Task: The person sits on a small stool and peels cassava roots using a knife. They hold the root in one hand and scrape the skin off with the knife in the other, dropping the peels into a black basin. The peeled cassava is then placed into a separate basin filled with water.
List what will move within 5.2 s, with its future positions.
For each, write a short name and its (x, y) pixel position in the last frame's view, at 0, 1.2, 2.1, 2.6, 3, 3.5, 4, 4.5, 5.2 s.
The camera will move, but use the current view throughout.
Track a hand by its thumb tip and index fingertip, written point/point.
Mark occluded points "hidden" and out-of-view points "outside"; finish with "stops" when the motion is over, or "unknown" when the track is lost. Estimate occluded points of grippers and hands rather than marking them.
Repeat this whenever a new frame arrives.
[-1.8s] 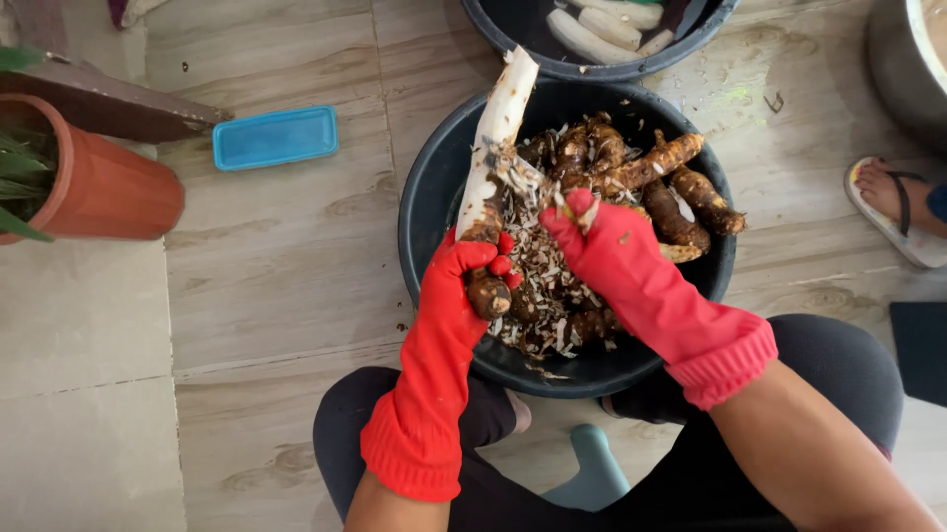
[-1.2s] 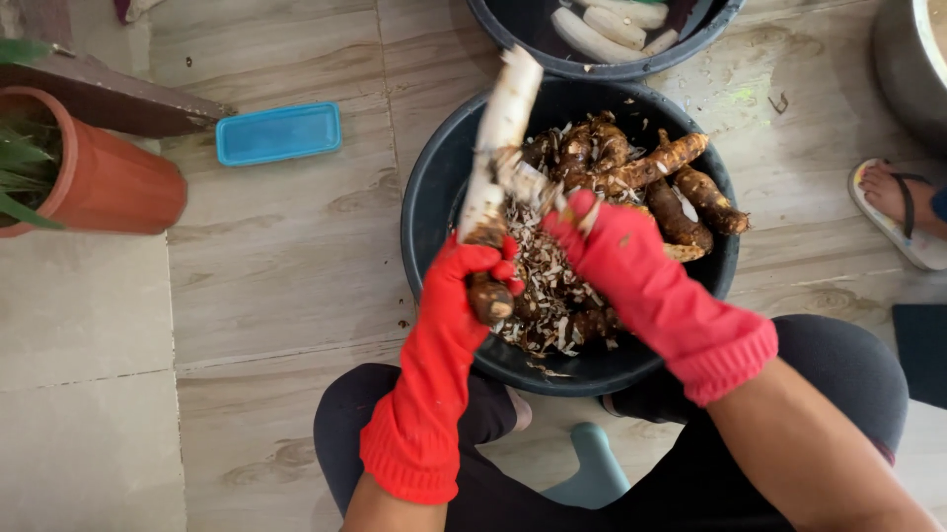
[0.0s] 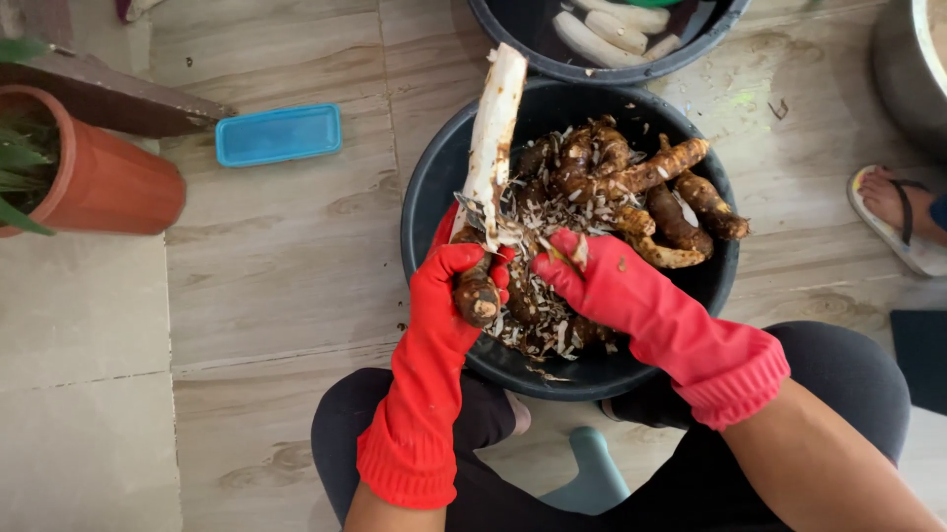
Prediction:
long, partly peeled cassava root: (485, 185) (497, 185) (507, 186) (520, 193) (510, 202) (512, 196) (522, 213) (496, 198) (520, 218)
yellow-handled peeling knife: (525, 239) (580, 144) (515, 225) (524, 216) (508, 245) (519, 239) (545, 189) (522, 233) (548, 191)
left hand: (481, 249)/(486, 219) (512, 266)/(520, 228) (538, 276)/(508, 235) (538, 286)/(503, 231) (527, 285)/(507, 246) (526, 293)/(527, 260) (532, 301)/(524, 232) (517, 268)/(506, 228) (529, 307)/(523, 236)
right hand: (545, 254)/(567, 266) (594, 175)/(583, 185) (532, 257)/(546, 247) (525, 266)/(528, 245) (530, 250)/(537, 235) (529, 251)/(552, 246) (552, 218)/(570, 209) (541, 249)/(561, 251) (569, 213)/(591, 212)

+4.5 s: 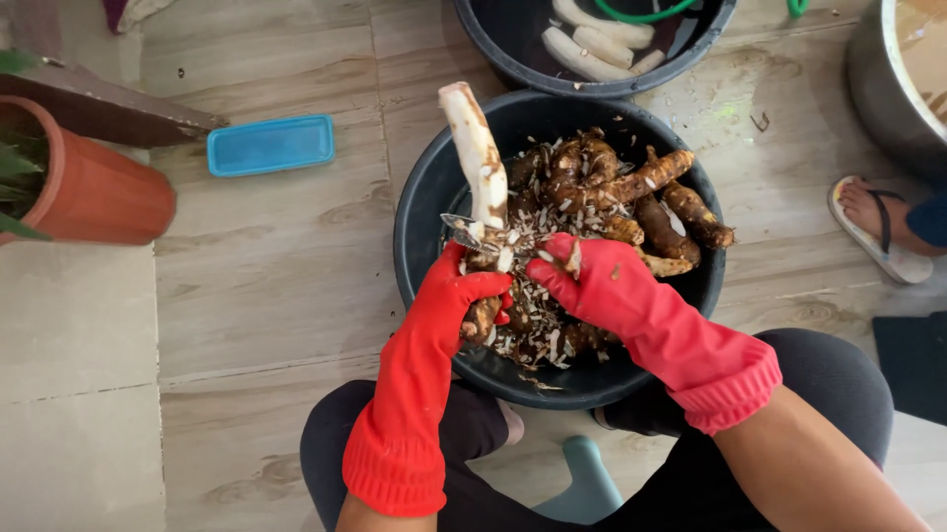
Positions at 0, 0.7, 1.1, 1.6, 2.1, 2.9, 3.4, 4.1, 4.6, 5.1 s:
long, partly peeled cassava root: (490, 211) (514, 231) (526, 234) (521, 266) (511, 271) (510, 264) (524, 266) (500, 260) (499, 261) (510, 262)
yellow-handled peeling knife: (515, 245) (540, 204) (566, 195) (564, 183) (571, 176) (538, 200) (568, 165) (543, 184) stops
left hand: (511, 281)/(499, 240) (523, 318)/(516, 249) (523, 334)/(531, 262) (511, 346)/(512, 300) (509, 349)/(514, 308) (506, 318)/(486, 275) (517, 324)/(493, 276) (499, 307)/(474, 264) (495, 310)/(475, 267) (504, 316)/(480, 271)
right hand: (534, 261)/(553, 263) (561, 226)/(583, 225) (580, 220)/(592, 217) (579, 214)/(589, 189) (581, 214)/(590, 193) (564, 228)/(579, 230) (579, 212)/(583, 203) (570, 222)/(589, 216) (555, 235)/(574, 230) (575, 221)/(580, 215)

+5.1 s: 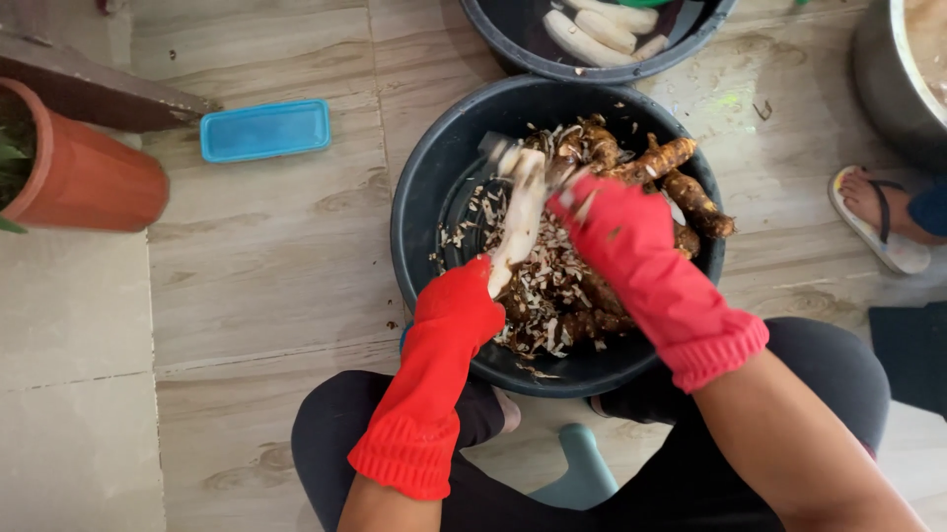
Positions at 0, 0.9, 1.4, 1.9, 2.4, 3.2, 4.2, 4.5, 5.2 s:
long, partly peeled cassava root: (511, 251) (512, 254) (519, 241) (491, 223) (499, 213) (504, 215) (504, 221) (507, 223) (495, 231)
yellow-handled peeling knife: (545, 174) (592, 146) (563, 146) (502, 245) (561, 163) (558, 157) (540, 173) (548, 163) (501, 246)
left hand: (504, 306)/(480, 261) (496, 309)/(479, 252) (532, 300)/(511, 245) (531, 289)/(508, 237) (525, 292)/(508, 227) (535, 301)/(493, 225) (525, 303)/(508, 240) (529, 307)/(503, 235) (531, 281)/(518, 273)
right hand: (577, 210)/(582, 204) (597, 194)/(621, 188) (583, 194)/(595, 198) (525, 264)/(537, 256) (565, 197)/(577, 196) (564, 193)/(577, 195) (555, 208)/(563, 200) (561, 207)/(577, 200) (526, 258)/(537, 252)

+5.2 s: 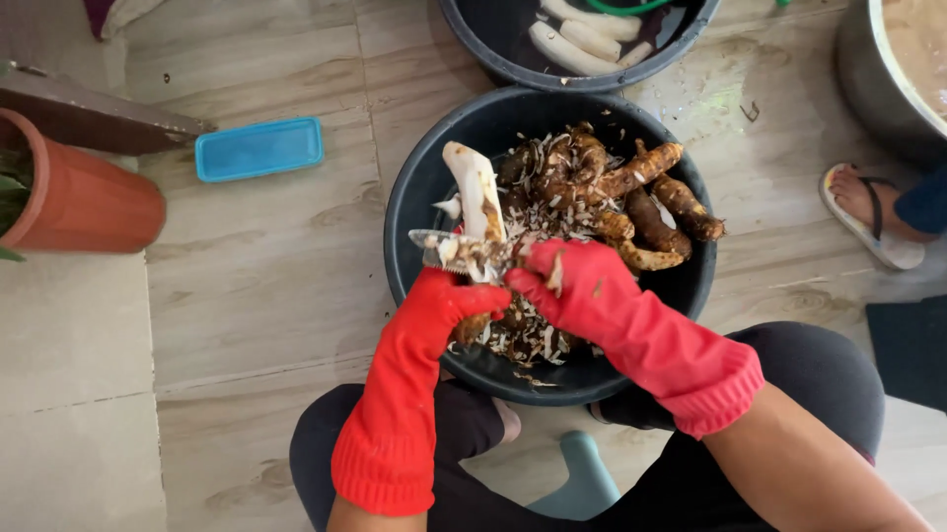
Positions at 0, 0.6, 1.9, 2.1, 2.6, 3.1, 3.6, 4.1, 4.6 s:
long, partly peeled cassava root: (482, 244) (506, 239) (535, 245) (556, 259) (579, 267) (461, 237) (496, 266) (490, 258) (499, 278)
yellow-handled peeling knife: (491, 257) (548, 159) (589, 138) (592, 139) (630, 142) (542, 182) (550, 159) (529, 173) (546, 164)
left hand: (520, 291)/(507, 284) (525, 328)/(502, 228) (509, 373)/(515, 263) (515, 380)/(529, 275) (440, 297)/(500, 243) (488, 228)/(470, 208) (521, 274)/(496, 230) (521, 266)/(487, 226) (524, 267)/(503, 220)
right hand: (516, 268)/(527, 261) (551, 204)/(564, 210) (602, 174)/(601, 187) (594, 172)/(599, 181) (591, 180)/(581, 182) (545, 218)/(556, 212) (563, 196)/(582, 188) (544, 213)/(563, 215) (567, 183)/(549, 198)

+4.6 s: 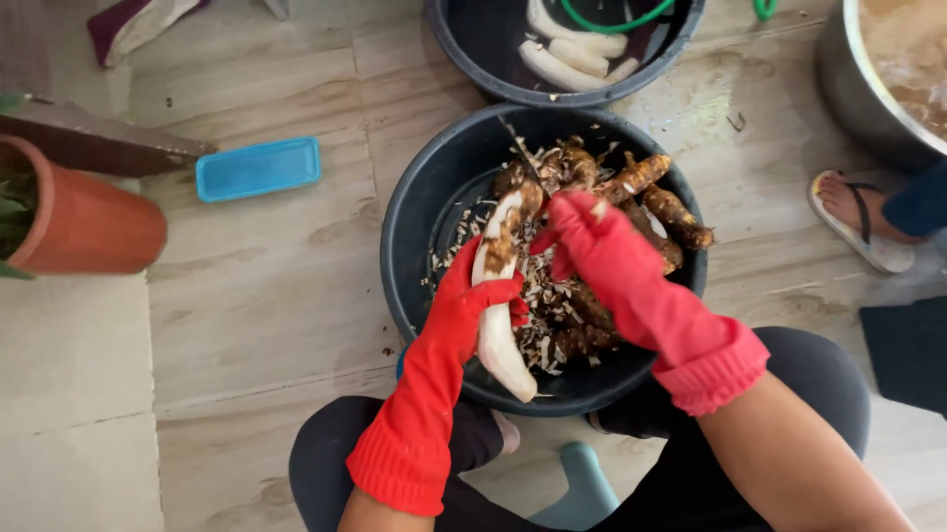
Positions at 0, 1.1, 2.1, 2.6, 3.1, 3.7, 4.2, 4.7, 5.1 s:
long, partly peeled cassava root: (496, 293) (471, 285) (485, 302) (477, 307) (480, 293) (480, 281) (460, 272) (468, 271) (473, 262)
yellow-handled peeling knife: (539, 180) (521, 222) (499, 235) (500, 223) (539, 180) (494, 245) (491, 273) (496, 240) (562, 161)
left hand: (519, 282)/(499, 234) (499, 287)/(471, 237) (512, 286)/(489, 246) (508, 302)/(495, 256) (510, 302)/(492, 246) (510, 293)/(496, 246) (491, 286)/(455, 222) (503, 285)/(474, 233) (504, 293)/(494, 269)
right hand: (559, 199)/(543, 213) (523, 249)/(531, 237) (515, 258)/(527, 249) (514, 254)/(533, 246) (546, 216)/(562, 216) (518, 267)/(537, 260) (510, 286)/(523, 282) (513, 262)/(531, 250) (564, 194)/(578, 199)

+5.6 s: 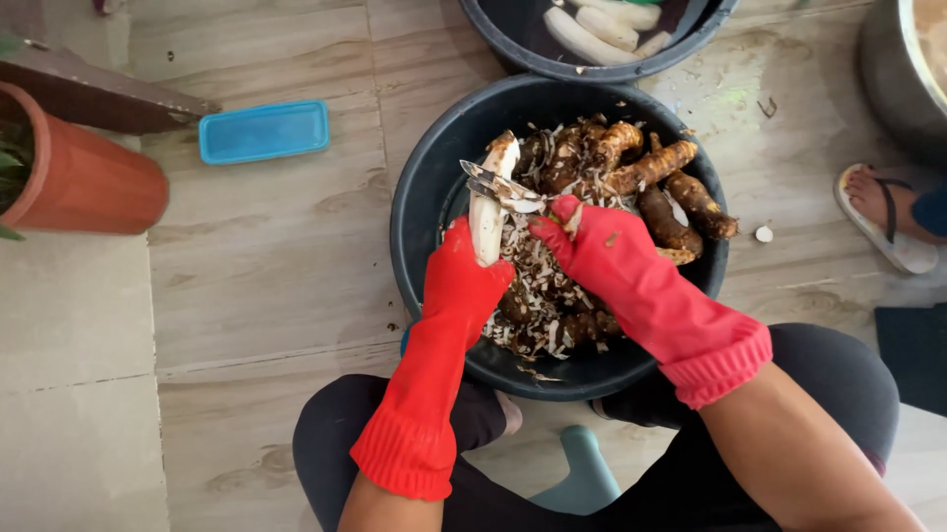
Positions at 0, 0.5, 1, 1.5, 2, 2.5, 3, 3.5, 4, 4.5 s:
long, partly peeled cassava root: (485, 239) (496, 248) (490, 246) (477, 250) (484, 244) (487, 242) (492, 247) (480, 245) (492, 258) (495, 267)
yellow-handled peeling knife: (521, 198) (553, 159) (558, 155) (536, 172) (578, 140) (554, 161) (559, 152) (585, 141) (517, 208) (509, 223)
left hand: (513, 265)/(476, 220) (522, 276)/(489, 224) (503, 268)/(485, 219) (480, 259)/(477, 231) (486, 251)/(482, 241) (472, 240)/(473, 244) (483, 242)/(488, 245) (516, 280)/(494, 252) (523, 266)/(493, 208) (530, 274)/(498, 212)
right hand: (540, 225)/(563, 223) (550, 210)/(567, 190) (577, 196)/(590, 183) (561, 209)/(576, 197) (573, 184)/(584, 182) (572, 197)/(583, 191) (574, 192)/(589, 187) (598, 176)/(603, 178) (539, 233)/(547, 222) (534, 234)/(552, 234)

